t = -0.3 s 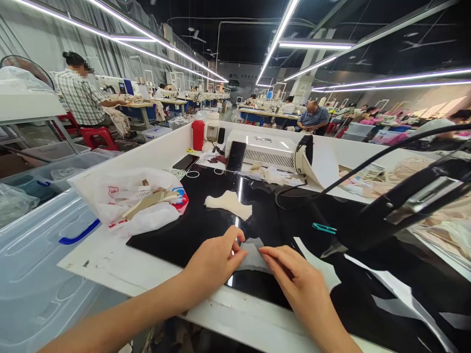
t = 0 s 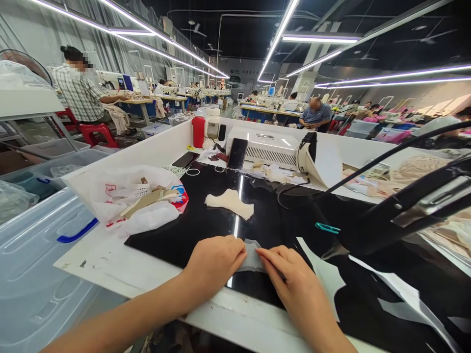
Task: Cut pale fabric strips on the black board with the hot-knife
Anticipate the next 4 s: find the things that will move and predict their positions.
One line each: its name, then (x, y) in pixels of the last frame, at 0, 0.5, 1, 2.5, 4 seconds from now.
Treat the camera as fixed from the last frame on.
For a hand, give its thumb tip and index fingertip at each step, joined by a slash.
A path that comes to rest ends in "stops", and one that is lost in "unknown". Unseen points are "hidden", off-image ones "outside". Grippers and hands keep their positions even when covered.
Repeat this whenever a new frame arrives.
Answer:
black hot-knife: (408, 211) (408, 211) (408, 211) (395, 211) (333, 198)
translucent pale fabric piece: (251, 256) (250, 258) (250, 257) (263, 270) (264, 269)
left hand: (243, 254)/(238, 259) (243, 257)/(238, 263) (242, 254)/(239, 261) (271, 299)/(257, 277) (270, 297)/(258, 274)
right hand: (264, 259)/(255, 253) (262, 261)/(254, 255) (262, 263)/(254, 257) (379, 218)/(386, 197) (297, 205)/(310, 192)

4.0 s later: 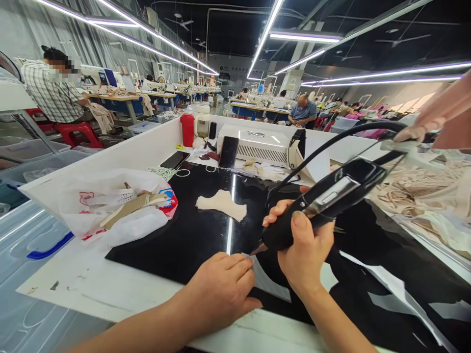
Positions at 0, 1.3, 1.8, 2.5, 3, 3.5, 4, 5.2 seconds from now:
black hot-knife: (327, 201) (411, 239) (410, 239) (417, 237) (416, 237) (423, 241) (420, 238) (332, 225)
translucent pale fabric piece: (259, 274) (255, 271) (256, 269) (251, 258) (251, 256) (249, 255) (250, 256) (241, 266)
left hand: (265, 304)/(253, 280) (263, 304)/(260, 279) (261, 302)/(260, 276) (290, 328)/(285, 291) (288, 322)/(285, 289) (284, 319)/(281, 289) (286, 320)/(284, 290) (219, 284)/(221, 268)
right hand: (291, 208)/(303, 193) (352, 239)/(367, 222) (349, 239)/(365, 225) (348, 243)/(365, 225) (347, 242)/(365, 224) (352, 239)/(367, 223) (350, 242)/(367, 227) (281, 232)/(298, 211)

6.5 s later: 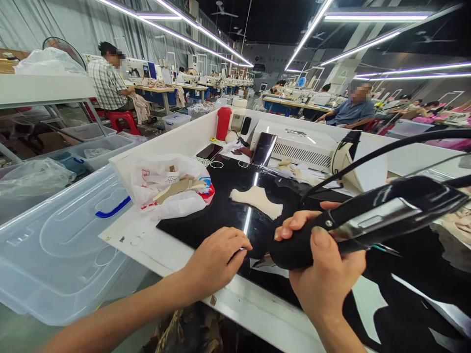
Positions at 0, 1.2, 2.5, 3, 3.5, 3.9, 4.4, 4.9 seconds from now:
black hot-knife: (364, 224) (411, 213) (389, 221) (382, 226) (419, 233) (424, 235) (434, 235) (406, 225)
translucent pale fabric piece: (271, 265) (287, 267) (282, 267) (277, 267) (277, 256) (275, 250) (270, 248) (270, 252)
left hand: (243, 251)/(252, 253) (268, 280)/(288, 258) (261, 287)/(288, 258) (260, 288)/(284, 255) (260, 268)/(258, 263) (250, 223)/(259, 234) (253, 229)/(263, 239) (270, 289)/(287, 261)
right hand: (309, 222)/(324, 210) (346, 209)/(374, 202) (330, 217)/(351, 208) (321, 223)/(342, 211) (354, 224)/(376, 215) (360, 223)/(384, 216) (370, 220)/(397, 216) (346, 216)/(375, 212)

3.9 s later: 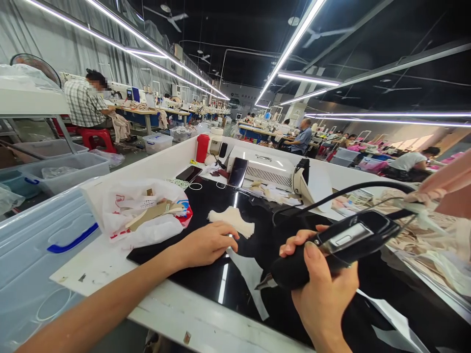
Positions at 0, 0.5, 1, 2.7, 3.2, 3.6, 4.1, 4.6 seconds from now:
black hot-knife: (340, 245) (345, 245) (331, 238) (331, 263) (335, 254) (338, 248) (342, 240) (334, 243)
left hand: (227, 245)/(235, 255) (230, 251)/(239, 260) (246, 315)/(260, 281) (244, 320)/(259, 285) (247, 286)/(249, 275) (245, 284)/(247, 283) (243, 291)/(252, 289) (243, 291)/(253, 290)
right hand: (303, 238)/(319, 232) (308, 236)/(327, 230) (295, 233)/(314, 229) (288, 258)/(307, 245) unknown

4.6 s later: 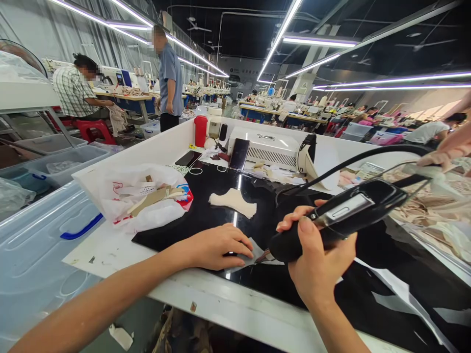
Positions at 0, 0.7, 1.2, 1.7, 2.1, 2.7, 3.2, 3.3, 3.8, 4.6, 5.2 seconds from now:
black hot-knife: (339, 217) (338, 215) (333, 217) (331, 222) (319, 222) (355, 222) (345, 219) (358, 221) (360, 223) (370, 225) (380, 218)
left hand: (245, 266)/(255, 264) (242, 275)/(257, 265) (242, 277)/(257, 266) (245, 280)/(255, 269) (242, 281)/(250, 269) (250, 282)/(264, 266) (250, 281)/(264, 266) (249, 281)/(264, 266) (249, 280)/(264, 266) (249, 268)/(260, 259) (250, 251)/(244, 250)
right hand: (299, 215)/(319, 208) (301, 214)/(320, 206) (294, 216)/(312, 206) (291, 220)/(309, 209) (288, 220)/(307, 210) (320, 216)/(342, 210) (315, 213)/(336, 209) (322, 214)/(345, 209) (326, 216)/(348, 211) (338, 214)/(360, 212) unknown

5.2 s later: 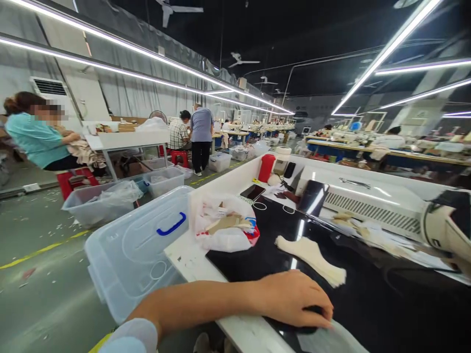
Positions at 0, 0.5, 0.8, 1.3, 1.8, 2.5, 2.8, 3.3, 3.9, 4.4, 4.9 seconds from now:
translucent pale fabric piece: (329, 339) (326, 303) (317, 269) (305, 250) stops
left hand: (334, 333)/(324, 326) (325, 300)/(324, 291) (310, 264)/(314, 249) (300, 239)/(308, 231) (302, 238)/(307, 233) outside outside outside outside outside outside

